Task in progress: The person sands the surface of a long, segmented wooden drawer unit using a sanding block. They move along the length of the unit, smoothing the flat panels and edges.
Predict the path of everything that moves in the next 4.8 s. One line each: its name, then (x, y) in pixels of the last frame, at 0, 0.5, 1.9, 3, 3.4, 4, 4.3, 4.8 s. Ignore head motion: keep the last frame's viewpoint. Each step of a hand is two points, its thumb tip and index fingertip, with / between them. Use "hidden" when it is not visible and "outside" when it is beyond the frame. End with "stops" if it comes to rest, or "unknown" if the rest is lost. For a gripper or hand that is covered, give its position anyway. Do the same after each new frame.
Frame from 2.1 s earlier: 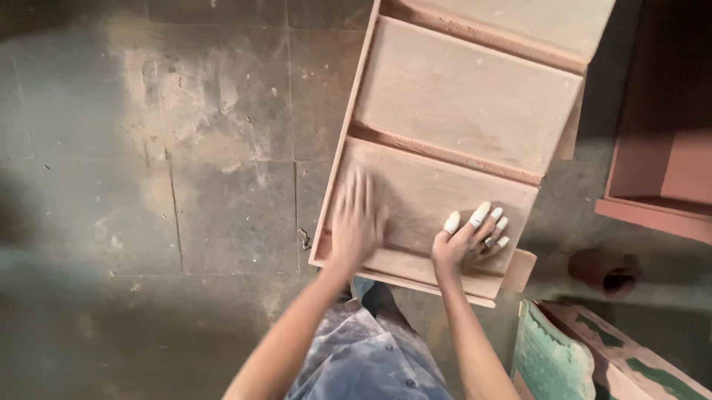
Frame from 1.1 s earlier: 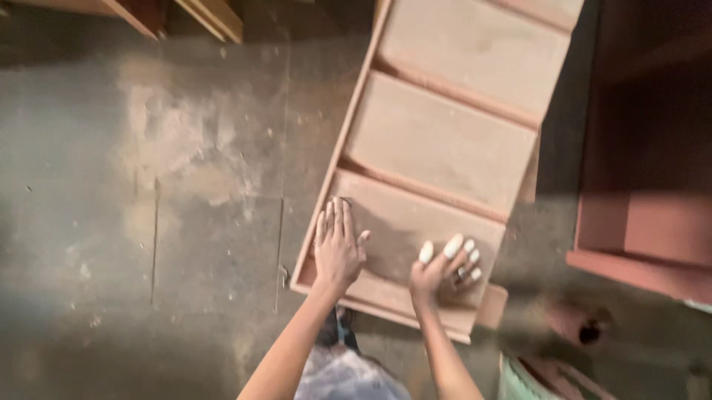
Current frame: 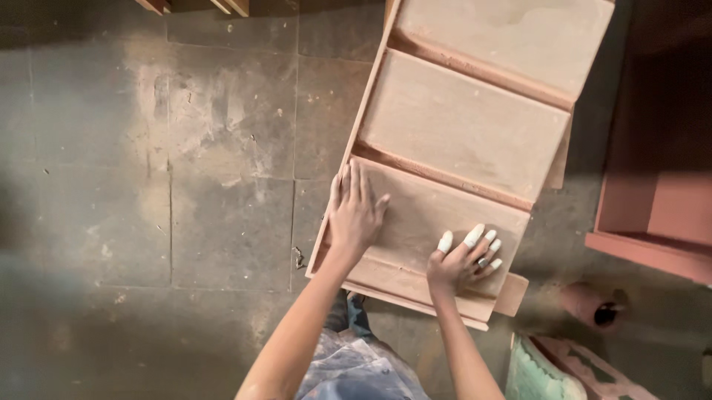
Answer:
left hand: (387, 196)/(358, 165) (378, 203)/(379, 169) (392, 202)/(369, 169) (422, 256)/(408, 221) (425, 268)/(404, 234) (363, 263)/(333, 248) (352, 254)/(318, 249) (368, 246)/(335, 246)
right hand: (445, 235)/(482, 228) (447, 233)/(482, 226) (451, 235)/(487, 228) (453, 230)/(490, 222) (453, 227)/(490, 219) (457, 228)/(478, 206) (448, 221)/(470, 199) (447, 217)/(478, 190)

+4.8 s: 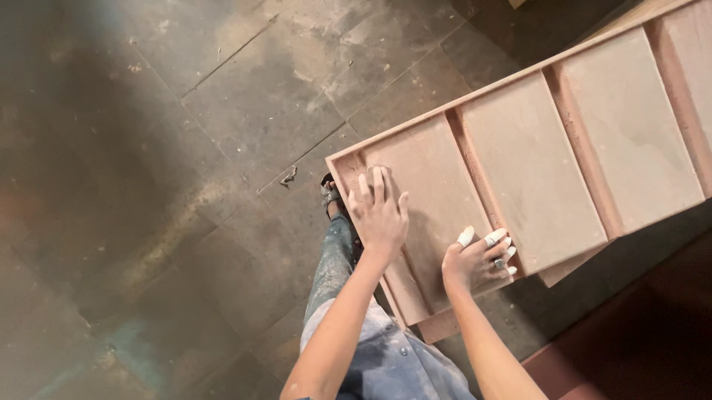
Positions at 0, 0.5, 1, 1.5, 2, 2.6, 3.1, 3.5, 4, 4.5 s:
left hand: (404, 187)/(382, 162) (403, 174)/(378, 150) (410, 181)/(386, 155) (418, 179)/(389, 152) (411, 186)/(390, 157) (407, 190)/(390, 162) (410, 175)/(391, 149) (419, 179)/(400, 147) (410, 174)/(387, 150) (414, 179)/(393, 153)
right hand: (468, 227)/(506, 230) (467, 227)/(506, 230) (470, 225)/(509, 228) (472, 226)/(513, 228) (471, 226)/(511, 229) (475, 221)/(516, 223) stops

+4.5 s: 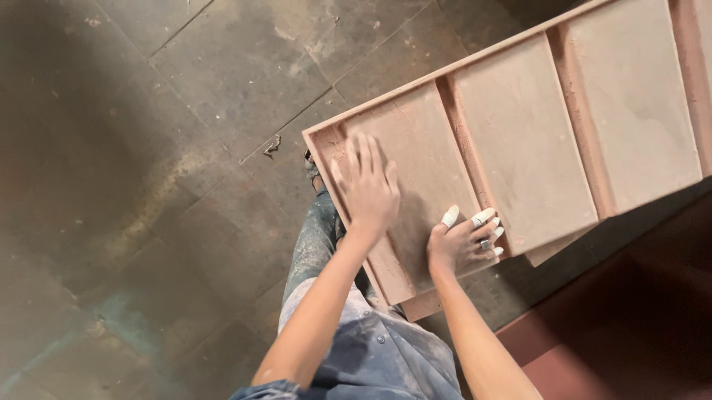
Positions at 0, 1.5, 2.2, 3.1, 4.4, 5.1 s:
small piece of sandpaper: hidden hidden hidden hidden (422, 216) (397, 208)
left hand: (392, 165)/(370, 137) (399, 176)/(379, 143) (428, 245)/(399, 211) (406, 226)/(418, 200) (458, 172)/(463, 141) (320, 130)/(316, 129)
right hand: (454, 209)/(496, 212) (456, 204)/(497, 207) (460, 206)/(500, 209) (460, 209)/(496, 211) (527, 228)/(570, 225) (387, 192)/(424, 182)

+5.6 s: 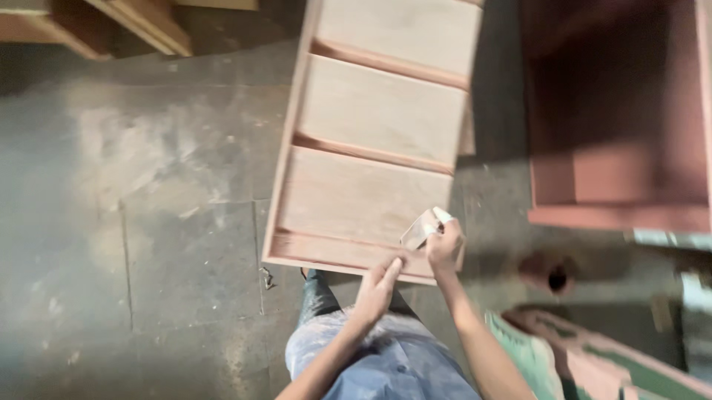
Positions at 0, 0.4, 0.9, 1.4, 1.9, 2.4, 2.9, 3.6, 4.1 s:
small piece of sandpaper: (418, 231) (456, 269) (492, 291) (460, 265) (464, 271) hidden hidden hidden hidden
left hand: (398, 265)/(404, 261) (424, 247)/(419, 220) (468, 265)/(458, 236) (471, 290)/(459, 271) (452, 230)/(437, 201) (451, 225)/(436, 196) (447, 217)/(434, 190) (441, 215)/(427, 187) (441, 213)/(428, 186)
right hand: (431, 224)/(438, 210) (463, 257)/(470, 248) (502, 280)/(504, 271) (462, 269)/(469, 258) (445, 281)/(462, 256) (434, 267)/(451, 244) (442, 269)/(460, 242) (428, 254)/(436, 230) (430, 266)/(437, 243)

